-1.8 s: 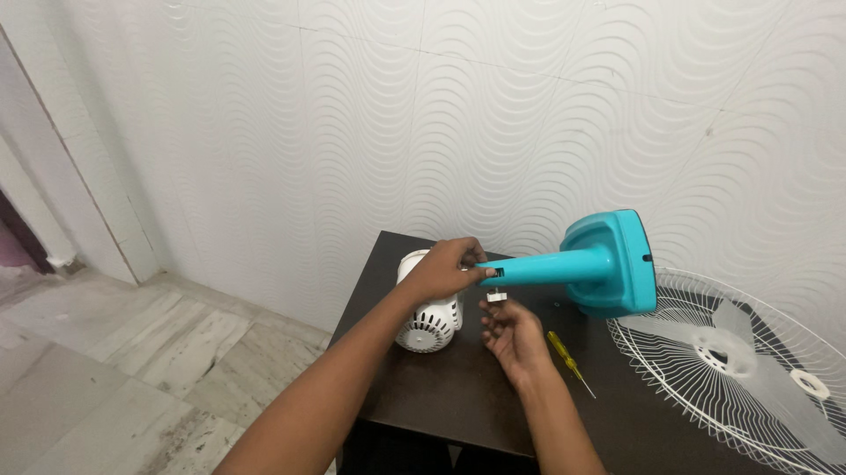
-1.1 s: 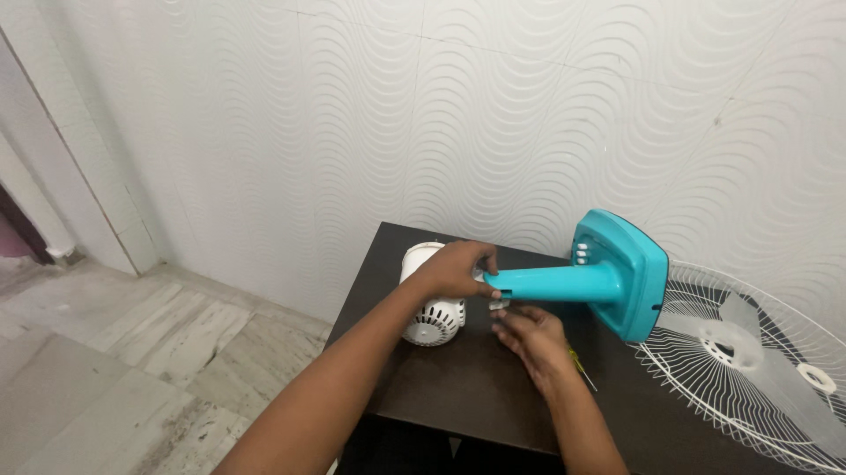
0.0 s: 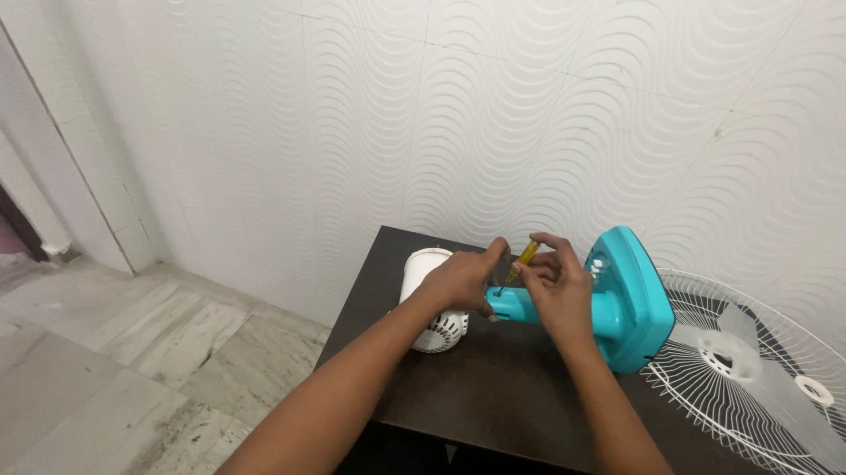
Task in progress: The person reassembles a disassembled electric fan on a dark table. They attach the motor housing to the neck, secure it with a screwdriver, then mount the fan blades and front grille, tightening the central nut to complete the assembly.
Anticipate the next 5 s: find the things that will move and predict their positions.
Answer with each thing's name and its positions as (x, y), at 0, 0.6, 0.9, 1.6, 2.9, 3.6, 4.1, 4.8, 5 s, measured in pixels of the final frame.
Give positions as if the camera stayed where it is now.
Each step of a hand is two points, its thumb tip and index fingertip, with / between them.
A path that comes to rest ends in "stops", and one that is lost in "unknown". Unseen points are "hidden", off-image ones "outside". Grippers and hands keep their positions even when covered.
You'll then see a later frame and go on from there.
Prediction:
yellow screwdriver: (521, 263) (507, 273) (507, 276) (512, 267) (510, 277) (511, 275) (507, 280) (512, 275) (511, 274)
left hand: (490, 323)/(502, 260) (492, 326)/(504, 255) (490, 328)/(497, 269) (513, 279)/(519, 269) (518, 269)/(530, 239) (514, 263)/(527, 242) (516, 272)/(528, 246) (513, 280)/(527, 249) (509, 268)/(528, 245)
right hand: (517, 265)/(533, 236) (515, 248)/(515, 234) (498, 254)/(518, 251) (516, 258)/(507, 240) (523, 253)/(528, 246) (522, 255)/(524, 244) (506, 254)/(535, 255) (506, 249)/(527, 266) (511, 251)/(533, 259)

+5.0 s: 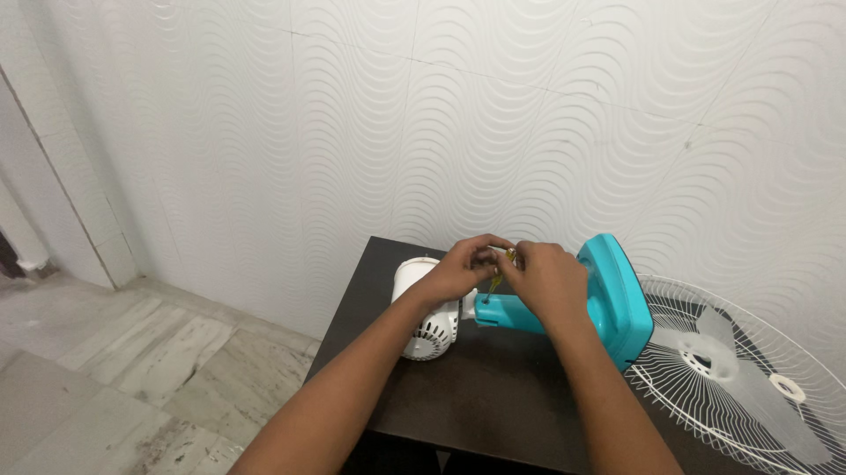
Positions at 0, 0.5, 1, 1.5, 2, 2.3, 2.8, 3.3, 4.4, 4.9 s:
left hand: (496, 272)/(514, 250) (498, 267)/(512, 243) (500, 272)/(512, 241) (505, 286)/(514, 256) (505, 268)/(516, 255) (505, 287)/(511, 258) (497, 283)/(514, 245) (502, 277)/(516, 246) (506, 291)/(517, 250) (490, 276)/(514, 241)
right hand: (497, 255)/(519, 263) (502, 256)/(517, 254) (499, 257)/(526, 251) (488, 254)/(512, 266) (503, 256)/(509, 248) (486, 259)/(508, 267) (497, 258)/(512, 258) (499, 260)/(504, 241) (492, 257)/(513, 267) (519, 257)/(532, 261)

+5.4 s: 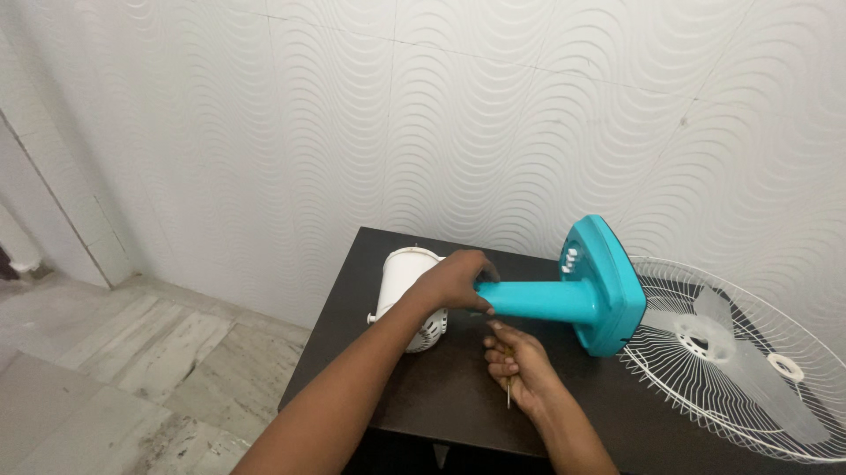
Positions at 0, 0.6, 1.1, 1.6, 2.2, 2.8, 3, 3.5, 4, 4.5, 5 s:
teal fan stand with white motor: (518, 300) (521, 294) (522, 264) (525, 261) (525, 261) (525, 262) (525, 261) (525, 261) (523, 260) (525, 277) (525, 302)
yellow screwdriver: (508, 373) (501, 360) (502, 344) (494, 329) (494, 330) (481, 335) (478, 335) (481, 335) (491, 334) (513, 304) (538, 271)
left hand: (487, 314)/(493, 281) (485, 311)/(496, 276) (497, 271)/(496, 257) (496, 263)/(494, 255) (495, 261)/(474, 260) (496, 261)/(474, 259) (496, 261)/(474, 260) (496, 261)/(475, 260) (495, 258)/(474, 254) (499, 288)/(479, 264) (488, 321)/(496, 272)
right hand: (498, 326)/(492, 327) (488, 317)/(485, 324) (501, 298)/(481, 301) (466, 316)/(465, 303) (471, 319)/(482, 285) (459, 329)/(485, 283) (455, 332)/(482, 284) (458, 330)/(482, 283) (467, 323)/(462, 306) (508, 302)/(499, 320) (544, 258)/(548, 237)

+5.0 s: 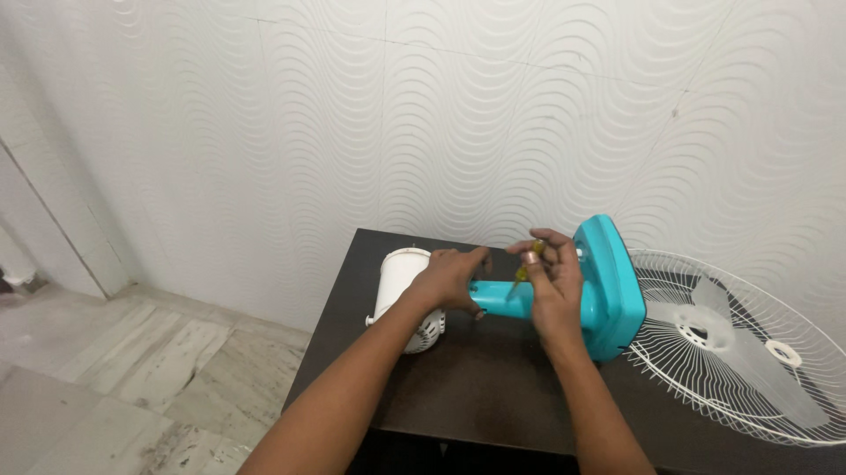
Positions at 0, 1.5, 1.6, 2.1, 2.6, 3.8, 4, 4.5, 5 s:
yellow screwdriver: (525, 268) (475, 278) (476, 263) (481, 263) (479, 267) (477, 276) (478, 267) (475, 276) (543, 261)
left hand: (477, 320)/(484, 270) (489, 274)/(481, 255) (488, 271)/(486, 246) (499, 274)/(497, 225) (501, 280)/(496, 210) (481, 268)/(499, 213) (487, 275)/(503, 227) (484, 271)/(492, 229) (451, 263)/(445, 230)
right hand: (530, 255)/(533, 234) (468, 251)/(495, 249) (472, 253)/(488, 229) (473, 263)/(493, 253) (483, 252)/(493, 250) (480, 258)/(483, 252) (480, 251)/(488, 238) (473, 257)/(493, 240) (569, 227)/(564, 232)

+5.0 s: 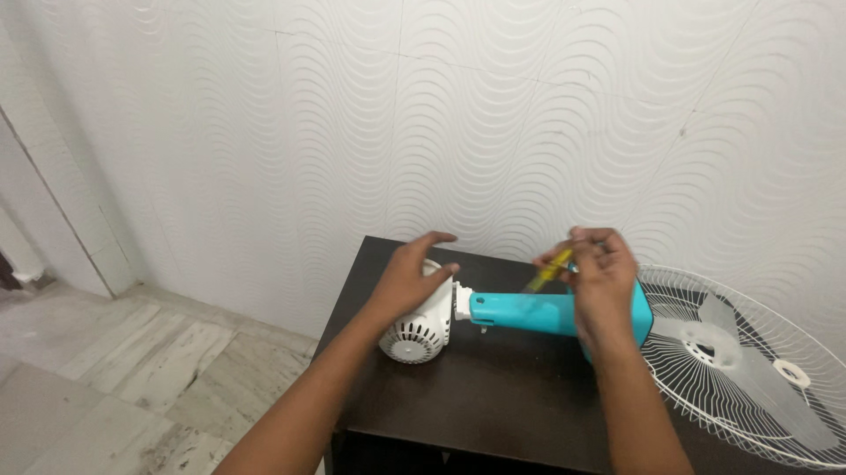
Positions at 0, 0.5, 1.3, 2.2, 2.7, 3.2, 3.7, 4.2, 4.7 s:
teal fan stand with white motor: (514, 311) (509, 311) (508, 314) (507, 313) (506, 313) (504, 307) (485, 296) (491, 294) (483, 291)
yellow screwdriver: (550, 269) (625, 365) (614, 369) (630, 373) (624, 367) (622, 366) (613, 363) hidden hidden
left hand: (458, 268)/(452, 236) (395, 275)/(394, 269) (401, 285)/(389, 269) (392, 278)/(388, 266) (422, 296)/(385, 274) (419, 291)/(380, 273) (405, 280)/(364, 254) (533, 301)/(531, 270) (535, 313)/(545, 284)
right hand: (576, 236)/(571, 241) (592, 343)/(622, 343) (592, 351)/(621, 347) (585, 352)/(641, 342) (589, 349)/(613, 359) (583, 350)/(617, 345) (578, 366)/(596, 333) (721, 380)/(777, 366) (708, 376)/(760, 367)

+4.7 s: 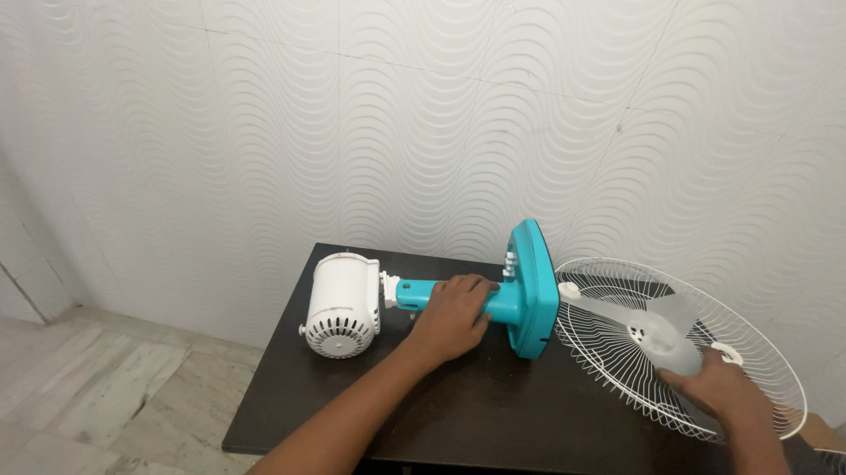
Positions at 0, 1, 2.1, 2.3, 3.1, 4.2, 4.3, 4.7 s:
yellow screwdriver: hidden (625, 343) (608, 380) (625, 406) (569, 311) (574, 347) (573, 349) (729, 353)
translucent three-blade fan propeller: (654, 332) (528, 286) (471, 364) (471, 364) (476, 375) stops
white blade cap nut: (568, 290) (568, 290) (568, 290) (568, 290) hidden (522, 348) (520, 353) (488, 367)
left hand: (485, 317)/(494, 288) (378, 222)/(420, 230) (438, 401)/(453, 364) (447, 405)/(451, 361) (481, 383)/(483, 350) (536, 375)/(536, 329) (527, 379)/(529, 334) (493, 385)/(501, 346)
right hand: (657, 372)/(704, 360) (616, 367)/(599, 304) (579, 386)/(602, 376) (605, 409)/(626, 407) (570, 325)/(564, 288) (538, 345)/(529, 337) (542, 344)/(531, 339) (716, 351)/(726, 358)

